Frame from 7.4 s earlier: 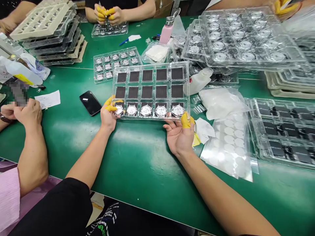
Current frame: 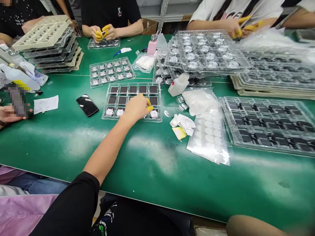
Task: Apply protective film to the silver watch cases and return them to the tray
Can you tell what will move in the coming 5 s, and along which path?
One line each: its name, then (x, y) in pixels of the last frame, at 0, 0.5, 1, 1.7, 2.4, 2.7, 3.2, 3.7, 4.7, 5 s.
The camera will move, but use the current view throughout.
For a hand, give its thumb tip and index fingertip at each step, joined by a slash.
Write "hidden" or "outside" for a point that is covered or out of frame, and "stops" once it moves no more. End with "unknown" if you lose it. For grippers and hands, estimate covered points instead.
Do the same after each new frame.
silver watch case: (154, 114) (156, 116) (156, 131) stops
white wiping cloth: (178, 121) (176, 129) (166, 129) (159, 135) (163, 137) (163, 138) (159, 134) (157, 135) (164, 128) (162, 128)
left hand: (151, 108)/(149, 107) (161, 116)/(161, 113) (158, 140)/(158, 126) (159, 143)/(159, 129) (159, 141)/(157, 128) (158, 143)/(159, 129) (159, 142)/(158, 128) (159, 143)/(159, 129) stops

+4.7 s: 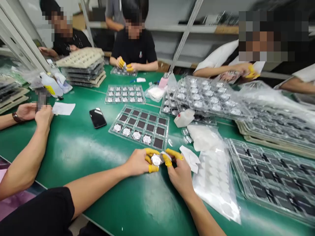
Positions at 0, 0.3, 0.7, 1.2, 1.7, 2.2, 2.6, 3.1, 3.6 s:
white wiping cloth: (166, 157) (165, 157) (166, 157) (161, 163) (160, 160) (162, 159) (176, 159) (163, 162) (163, 163)
right hand: (166, 157)/(165, 153) (166, 159)/(163, 157) (167, 159)/(164, 157) (160, 159)/(158, 158) (161, 159)/(159, 160) (161, 156)/(162, 156) (176, 155)/(178, 157) (160, 160)/(161, 159) (158, 157)/(160, 158)

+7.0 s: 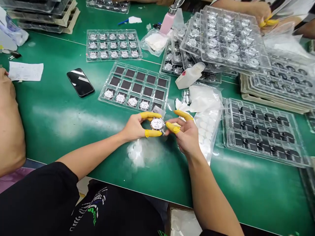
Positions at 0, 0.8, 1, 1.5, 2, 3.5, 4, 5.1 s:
silver watch case: (157, 124) (156, 129) (157, 128) (153, 120) (156, 130) (157, 129) (156, 128) (158, 109)
left hand: (160, 137)/(160, 118) (157, 141)/(162, 125) (158, 140)/(162, 125) (156, 130)/(156, 114) (155, 139)/(162, 126) (155, 138)/(162, 125) (154, 137)/(160, 123) (149, 135)/(161, 135)
right hand: (166, 125)/(174, 114) (165, 133)/(168, 130) (167, 131)/(166, 132) (170, 133)/(172, 133) (157, 129)/(161, 127) (165, 123)/(169, 122) (158, 126)/(158, 128) (156, 106)/(162, 105)

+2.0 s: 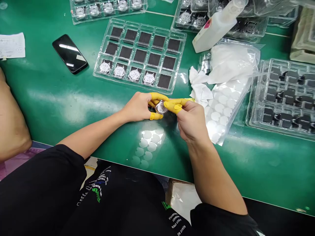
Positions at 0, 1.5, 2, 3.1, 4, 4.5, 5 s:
silver watch case: (161, 107) (163, 106) (162, 105) (165, 81) (161, 85) stops
silver watch case: (149, 78) (149, 78) (149, 78) (149, 78) (164, 108) (162, 101) (161, 103)
white wiping cloth: (201, 93) (201, 93) (201, 93) (201, 93) (201, 93) (204, 94) (174, 104)
left hand: (159, 117)/(169, 101) (160, 117)/(169, 101) (159, 115)/(167, 98) (153, 114)/(168, 113) (165, 118)/(167, 97) (160, 112)/(165, 95) (161, 114)/(165, 96)
right hand: (162, 104)/(168, 103) (173, 97)/(179, 96) (164, 101)/(164, 104) (163, 77)/(170, 74) (169, 99)/(174, 99) (196, 88)/(206, 92) (165, 102)/(167, 102)

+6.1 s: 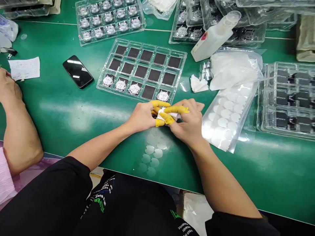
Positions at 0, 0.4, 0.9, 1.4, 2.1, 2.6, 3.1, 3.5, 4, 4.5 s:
silver watch case: (160, 113) (166, 107) (168, 115) (171, 120) (168, 118) (166, 115) stops
white wiping cloth: (166, 116) (193, 102) stops
left hand: (164, 123)/(169, 107) (168, 119)/(169, 99) (165, 120)/(173, 108) (167, 128)/(177, 115) (165, 127)/(173, 112) (166, 125)/(172, 109) (166, 125)/(171, 109) (167, 125)/(171, 108) stops
right hand: (166, 112)/(168, 112) (180, 112)/(183, 101) (172, 115)/(175, 113) (175, 111)/(177, 121) (197, 105)/(197, 105) (171, 115)/(173, 114) (171, 114)/(172, 115) (170, 113)/(171, 115) (176, 109)/(178, 109) (194, 116)/(204, 115)

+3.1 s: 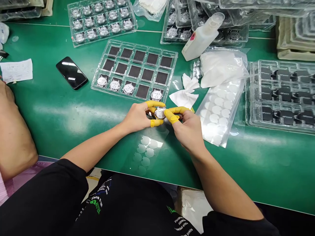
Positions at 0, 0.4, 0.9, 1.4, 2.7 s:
small yellow pad: hidden hidden hidden (190, 112) (171, 111)
right hand: (164, 111)/(165, 113) (163, 111)/(165, 113) (168, 107)/(171, 107) (187, 114)/(196, 112) (179, 111)/(172, 109)

